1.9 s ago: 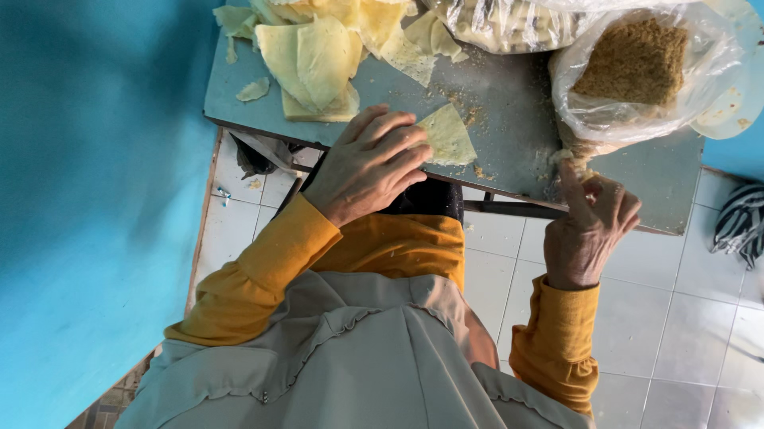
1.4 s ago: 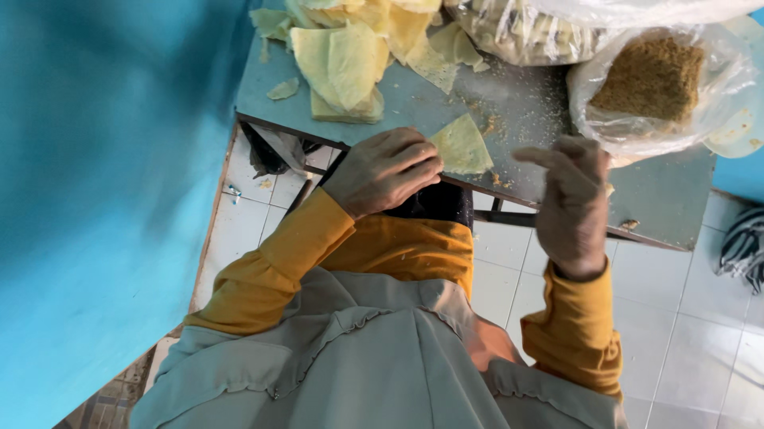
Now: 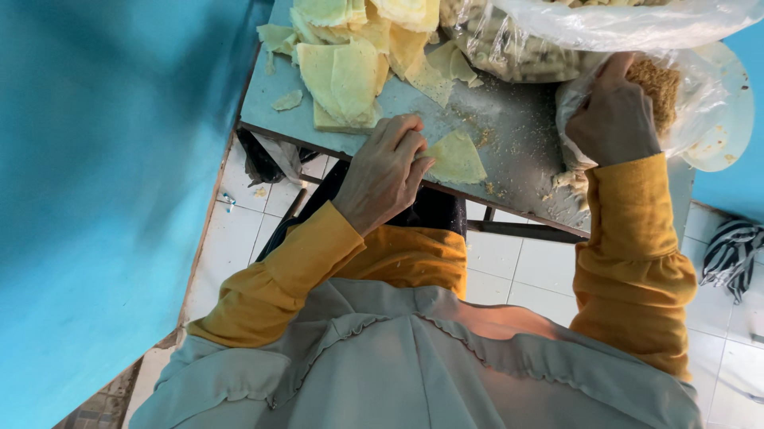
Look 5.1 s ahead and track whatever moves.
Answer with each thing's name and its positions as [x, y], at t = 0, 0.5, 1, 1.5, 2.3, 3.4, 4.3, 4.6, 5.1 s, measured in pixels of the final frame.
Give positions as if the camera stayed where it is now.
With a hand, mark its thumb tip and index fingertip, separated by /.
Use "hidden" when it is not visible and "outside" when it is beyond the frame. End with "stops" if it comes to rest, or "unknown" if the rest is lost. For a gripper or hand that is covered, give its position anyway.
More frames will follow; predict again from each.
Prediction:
triangular yellow pastry wrapper: [455, 160] [455, 160] [452, 156] [460, 158] [463, 137] [465, 140] [463, 135] hidden hidden
bunch of yellow pastry sheets: [340, 79] [340, 79] [340, 79] [340, 79] [340, 79] [340, 79] [340, 79] [357, 77] [329, 74]
left hand: [430, 163]/[418, 151] [428, 162]/[418, 152] [422, 158]/[416, 152] [435, 164]/[433, 154] [445, 159]/[448, 146] [443, 148]/[447, 137] [466, 143]/[444, 106] [326, 94]/[338, 53] [307, 83]/[316, 59]
right hand: [582, 84]/[615, 68] [617, 99]/[650, 69] [484, 177]/[468, 156] [493, 170]/[498, 132] [461, 155]/[463, 114] [470, 148]/[479, 114] [456, 165]/[474, 125] [487, 113]/[497, 73] [348, 115]/[359, 60]

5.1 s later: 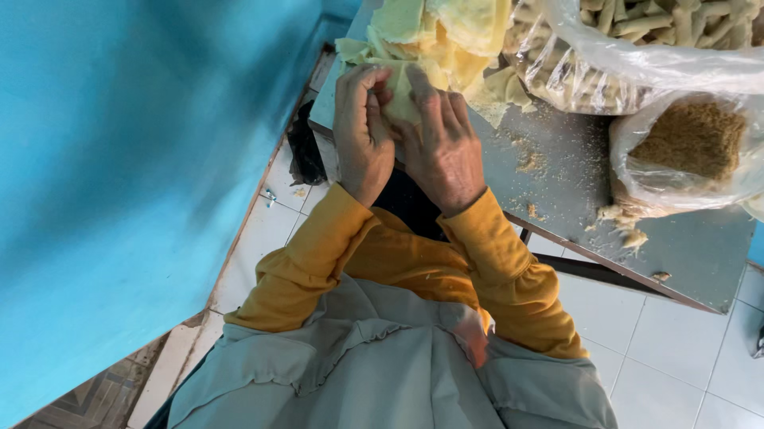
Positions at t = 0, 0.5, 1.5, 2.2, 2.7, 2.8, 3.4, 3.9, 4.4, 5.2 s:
triangular yellow pastry wrapper: [400, 95] [490, 173] [491, 178] [491, 178] [491, 178] [491, 178] [491, 178] [484, 173] [495, 177] [493, 177]
left hand: [374, 92]/[386, 71] [453, 168]/[461, 149] [468, 198]/[473, 185] [467, 196]/[473, 184] [469, 201]/[475, 185] [469, 199]/[474, 183] [461, 182]/[453, 170] [459, 178]/[455, 171] [474, 177]/[468, 173] [475, 190]/[484, 181]
right hand: [406, 125]/[427, 75] [525, 188]/[518, 152] [627, 234]/[600, 225] [526, 187]/[490, 155] [696, 137]/[682, 132] [642, 136]/[654, 129] [669, 136]/[711, 119] [496, 182]/[499, 171] [526, 184]/[535, 167] [492, 206]/[509, 165]

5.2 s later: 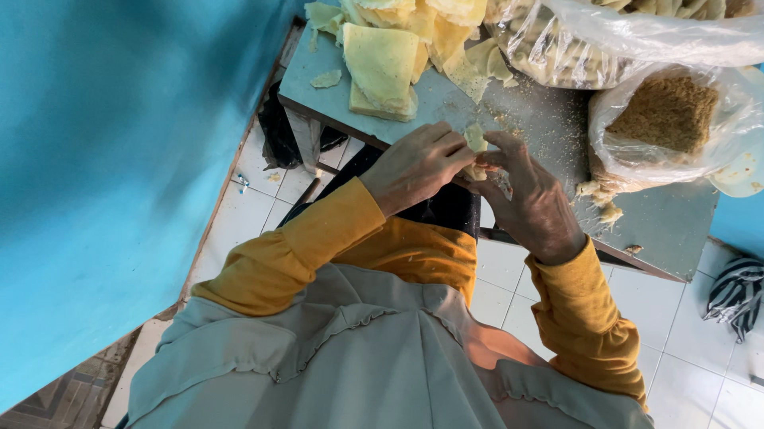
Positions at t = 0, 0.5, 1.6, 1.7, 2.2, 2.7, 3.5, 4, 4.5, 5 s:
triangular yellow pastry wrapper: [475, 155] [476, 141] [486, 130] [481, 137] [477, 146] [476, 127] hidden hidden hidden hidden
triangular yellow pastry wrapper: hidden hidden hidden hidden hidden hidden hidden [400, 71] [401, 89] [406, 78]
bunch of yellow pastry sheets: [381, 64] [381, 64] [381, 64] [381, 64] [381, 64] [381, 64] [370, 60] [387, 69] [392, 86] [391, 79]
left hand: [457, 168]/[466, 159] [460, 172]/[467, 156] [460, 144]/[470, 130] [462, 156]/[462, 147] [457, 174]/[452, 155] [454, 116]/[451, 72] [329, 71]/[337, 44] [375, 61]/[372, 45] [391, 76]/[384, 50] [390, 67]/[378, 43]
right hand: [475, 184]/[493, 141] [487, 153]/[494, 121] [492, 135]/[501, 97] [483, 146]/[496, 112] [479, 161]/[494, 134] [498, 141]/[514, 85] [390, 69]/[398, 11] [419, 61]/[425, 20] [413, 60]/[429, 19] [419, 65]/[444, 5]

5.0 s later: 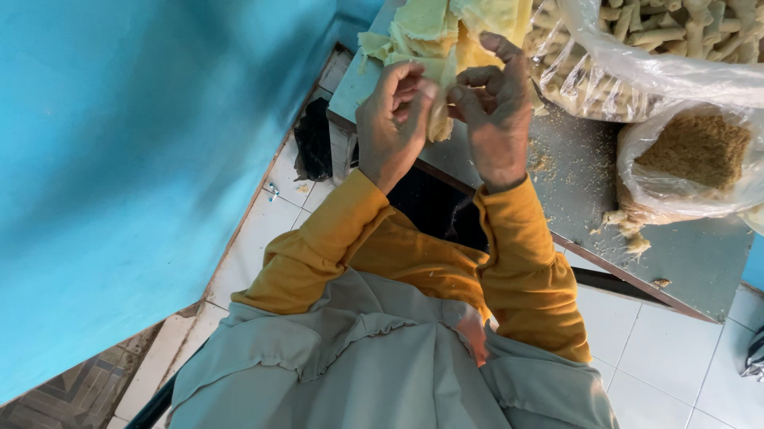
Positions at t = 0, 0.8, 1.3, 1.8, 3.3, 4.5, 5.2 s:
triangular yellow pastry wrapper: [444, 101] [569, 88] [498, 177] stops
left hand: [431, 91]/[421, 69] [420, 62]/[421, 51] [476, 194]/[485, 181] [478, 193]/[488, 181] [477, 190]/[484, 184] [474, 195]/[477, 186] [476, 194]/[485, 186]
right hand: [457, 91]/[485, 39] [595, 92]/[641, 41] [597, 237]/[597, 206] [640, 293]/[626, 253] [703, 156]/[693, 143] [493, 174]/[508, 160] [537, 179]/[543, 151]

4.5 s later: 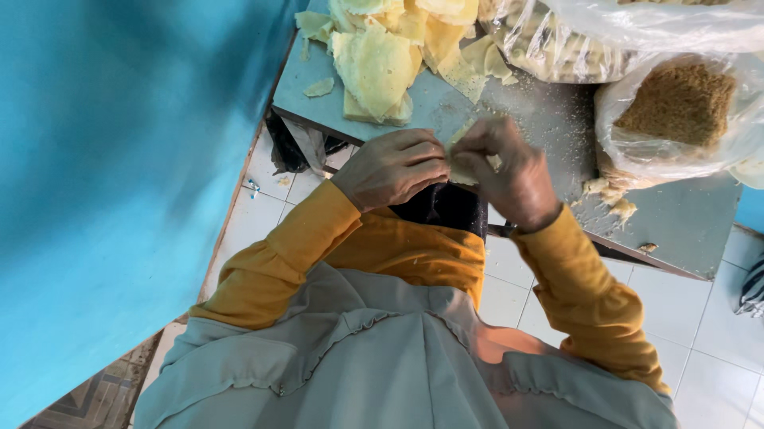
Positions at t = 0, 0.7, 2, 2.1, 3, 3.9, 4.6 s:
triangular yellow pastry wrapper: [464, 155] [473, 156] [474, 142] [473, 140] [482, 134] [472, 141] hidden
left hand: [443, 181]/[443, 172] [444, 180]/[452, 171] [455, 155]/[460, 144] [450, 153]/[456, 145] [460, 152]/[459, 140] [426, 151]/[421, 150] [345, 65]/[357, 39]
right hand: [462, 156]/[476, 139] [508, 156]/[511, 126] [481, 167]/[483, 127] [482, 151]/[484, 108] [491, 138]/[492, 101] [474, 158]/[476, 113] [664, 20]/outside

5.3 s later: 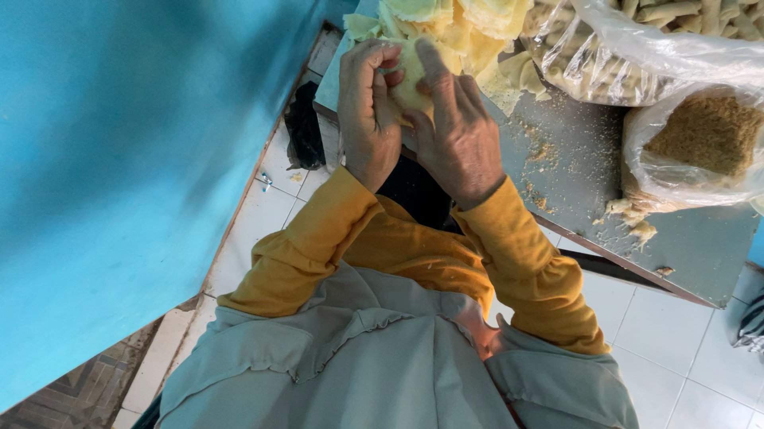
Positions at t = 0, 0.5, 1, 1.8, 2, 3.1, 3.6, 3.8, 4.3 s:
triangular yellow pastry wrapper: [408, 86] [458, 119] [498, 161] stops
bunch of yellow pastry sheets: [403, 79] [421, 80] [415, 75] stops
left hand: [378, 71]/[396, 49] [390, 81]/[413, 64] [476, 190]/[476, 171] [478, 187]/[485, 170] [479, 186]/[484, 172] [477, 182]/[480, 167] [478, 174]/[468, 148] [477, 173]/[466, 148] [467, 167]/[459, 151]
right hand: [415, 105]/[434, 48] [489, 111]/[484, 79] [604, 171]/[591, 165] [652, 265]/[624, 240] [603, 211]/[577, 203] [671, 166]/[640, 157] [660, 137]/[688, 109] [665, 139]/[713, 108] [495, 165]/[517, 140]

